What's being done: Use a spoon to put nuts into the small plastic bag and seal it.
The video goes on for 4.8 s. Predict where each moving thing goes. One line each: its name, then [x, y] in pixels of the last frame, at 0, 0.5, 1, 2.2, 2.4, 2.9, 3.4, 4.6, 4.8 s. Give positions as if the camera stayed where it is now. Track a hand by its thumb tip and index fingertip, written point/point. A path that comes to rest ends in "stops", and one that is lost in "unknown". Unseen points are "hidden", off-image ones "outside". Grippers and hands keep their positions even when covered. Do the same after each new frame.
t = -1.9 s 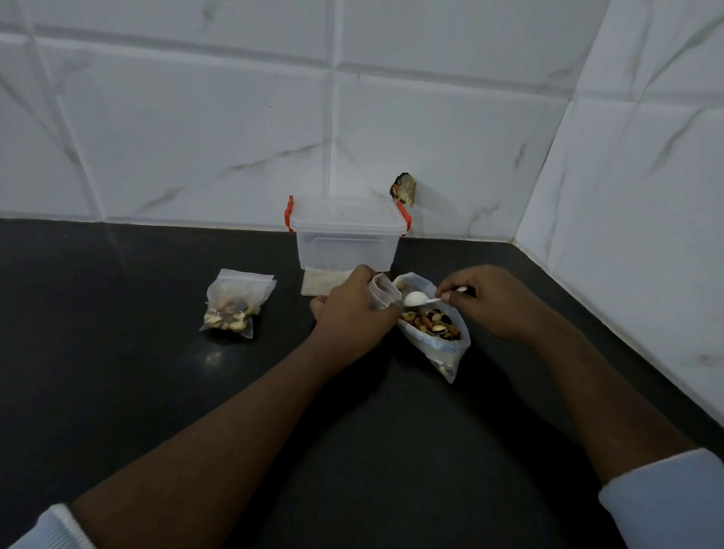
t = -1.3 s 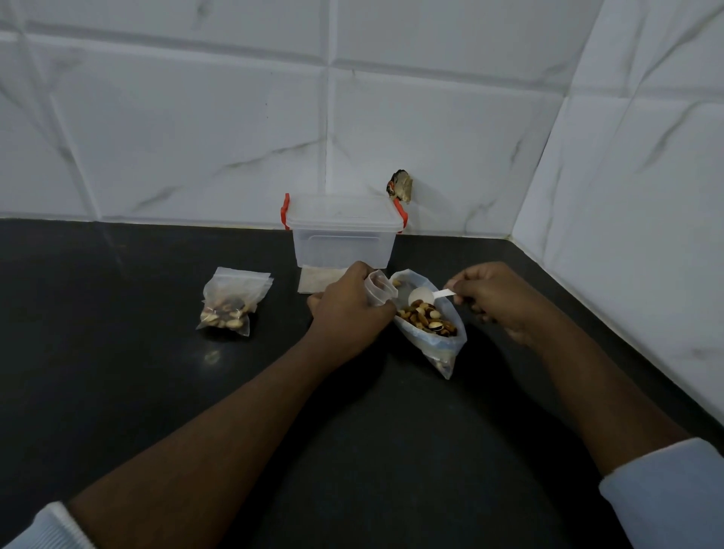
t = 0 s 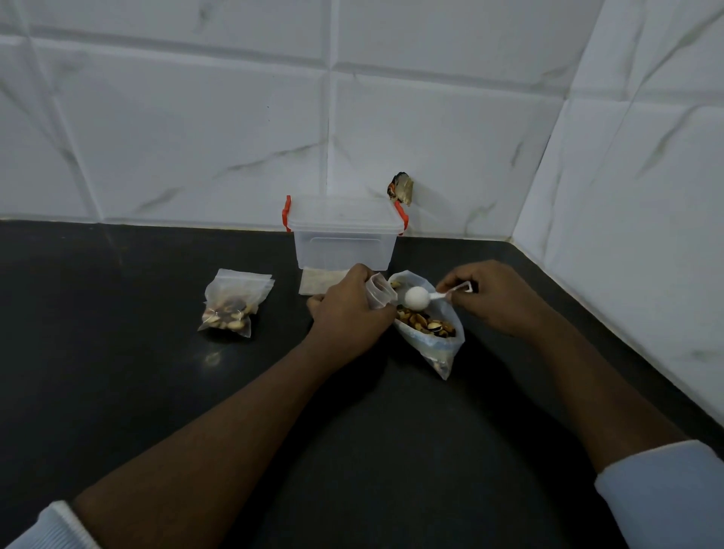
white plastic spoon: [430, 297] [435, 292] [429, 299] [429, 294] [435, 294] [433, 299] [430, 294] [436, 294] [435, 311]

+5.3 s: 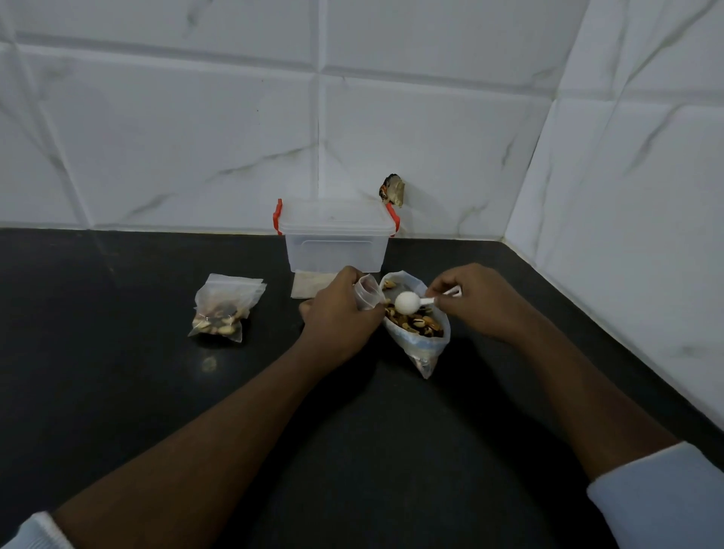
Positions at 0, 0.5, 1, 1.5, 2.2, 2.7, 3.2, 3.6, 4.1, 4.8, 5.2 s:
white plastic spoon: [421, 301] [433, 301] [422, 300] [416, 276] [417, 295] [415, 293] [418, 302] [420, 301] [394, 283] [425, 295] [427, 303]
right hand: [436, 299]/[425, 300] [449, 287]/[440, 299] [441, 290]/[431, 300] [436, 275]/[424, 279] [434, 291]/[419, 293] [430, 284]/[418, 288] [431, 288]/[425, 299] [439, 299]/[430, 301] [419, 286]/[405, 283] [441, 285]/[430, 291] [442, 289]/[434, 301]

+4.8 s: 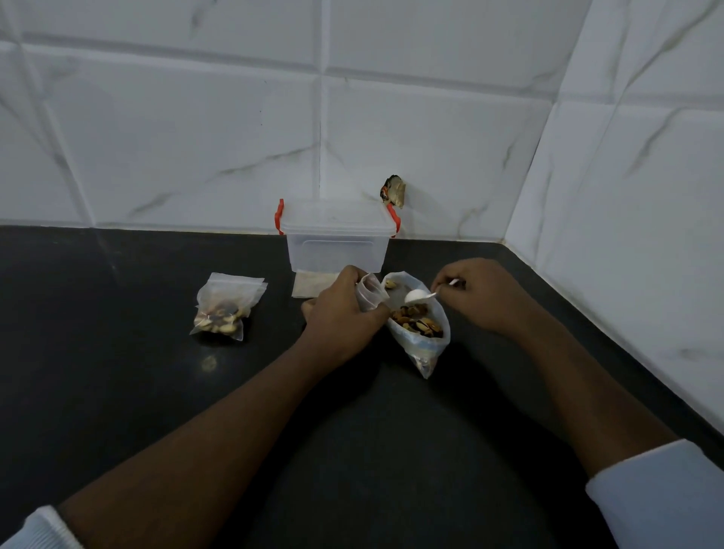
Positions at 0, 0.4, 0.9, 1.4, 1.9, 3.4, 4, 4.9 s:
white plastic spoon: [425, 295] [427, 304] [429, 293] [389, 293] [417, 303] [410, 272] [413, 273] hidden
left hand: [388, 300]/[373, 277] [388, 302]/[374, 278] [390, 303]/[374, 278] [393, 302]/[376, 282] [382, 301]/[370, 277] [389, 298]/[373, 277] [392, 294]/[365, 270] [371, 250]/[371, 265]
right hand: [442, 286]/[430, 292] [443, 290]/[434, 301] [448, 288]/[438, 295] [411, 296]/[396, 286] [434, 297]/[418, 298] [432, 274]/[418, 275] [434, 271]/[427, 269] [371, 300]/[370, 292]

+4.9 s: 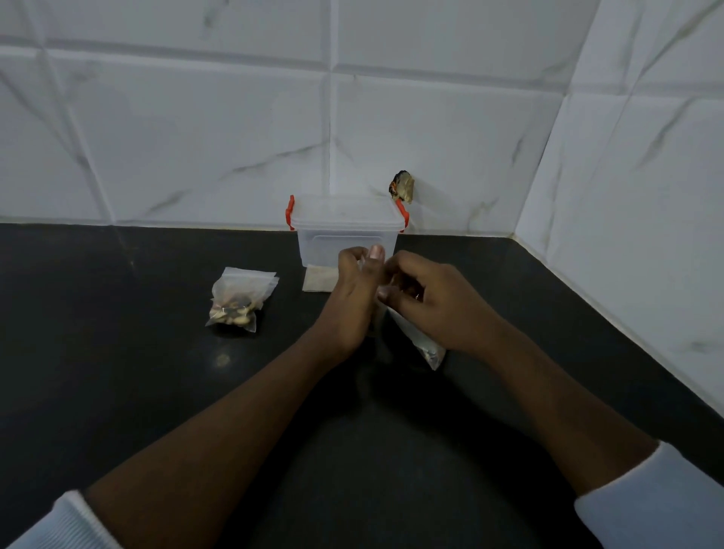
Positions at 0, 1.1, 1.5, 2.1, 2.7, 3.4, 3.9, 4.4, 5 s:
small zip bag with nuts: [374, 277] [374, 290] [370, 284] [376, 295] [373, 292] [370, 300] [368, 306] [367, 306] [377, 311]
left hand: [379, 243]/[380, 259] [381, 318]/[371, 270] [378, 313]/[371, 269] [373, 308]/[372, 287] [362, 276]/[369, 281] [356, 281]/[352, 285] [361, 281]/[362, 281] [364, 282]/[365, 288] [355, 282]/[356, 285]
right hand: [380, 293]/[379, 285] [399, 267]/[395, 268] [385, 293]/[388, 247] [381, 305]/[386, 263] [395, 272]/[396, 281] [393, 275]/[389, 279] [392, 281]/[390, 280] [395, 280]/[393, 284] [393, 283]/[389, 286]

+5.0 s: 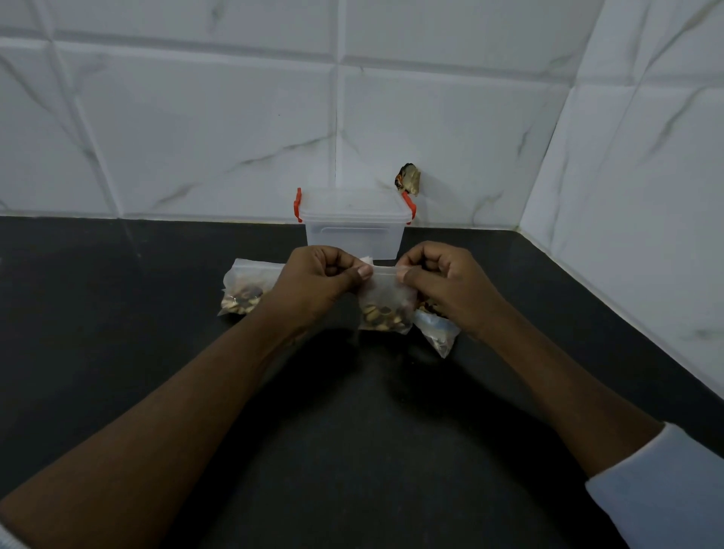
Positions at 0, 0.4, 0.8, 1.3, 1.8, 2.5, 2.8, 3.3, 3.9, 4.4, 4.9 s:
small zip bag with nuts: [387, 300] [385, 305] [382, 304] [374, 298] [274, 280] [241, 309] [238, 297] stops
empty small clear zip bag: hidden hidden hidden hidden [335, 275] [335, 275] [335, 275] [357, 262] [401, 258] [390, 265] [384, 277]
left hand: [365, 271]/[366, 275] [377, 276]/[381, 280] [371, 278]/[364, 283] [373, 274]/[374, 264] [273, 254]/[285, 231] [282, 247]/[290, 242] [348, 281]/[354, 266] [346, 272]/[357, 237] [368, 240]/[381, 195] [367, 240]/[357, 220] [391, 254]/[381, 252]
right hand: [403, 272]/[399, 276] [389, 278]/[390, 283] [393, 276]/[399, 282] [403, 265]/[388, 266] [396, 269]/[385, 243] [392, 279]/[378, 266] [392, 278]/[378, 267] [397, 274]/[383, 263] [405, 261]/[401, 263] [409, 264]/[404, 262] [390, 273]/[384, 260]

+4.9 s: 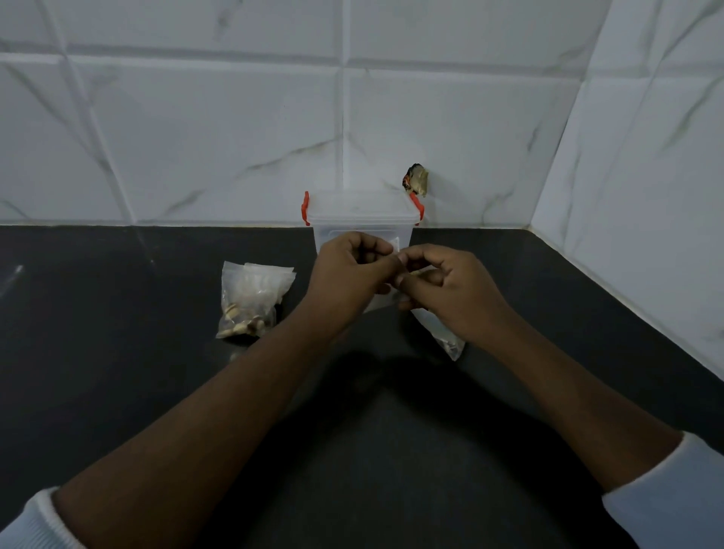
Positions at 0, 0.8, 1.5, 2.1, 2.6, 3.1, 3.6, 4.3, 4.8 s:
empty small clear zip bag: [386, 285] [394, 292] [410, 302] [405, 308] [414, 293] [394, 284] [401, 268] [406, 266] [387, 277]
left hand: [398, 257]/[388, 255] [394, 271]/[395, 262] [390, 270]/[394, 292] [401, 271]/[402, 293] [419, 306]/[405, 260] [369, 256]/[368, 252] [375, 271]/[379, 257] [371, 286]/[368, 258] [357, 248]/[365, 254]
right hand: [398, 276]/[392, 263] [418, 266]/[404, 253] [420, 269]/[412, 262] [413, 276]/[399, 273] [409, 281]/[398, 271] [414, 274]/[406, 259] [417, 266]/[413, 254] [425, 264]/[422, 260] [413, 271]/[413, 269]

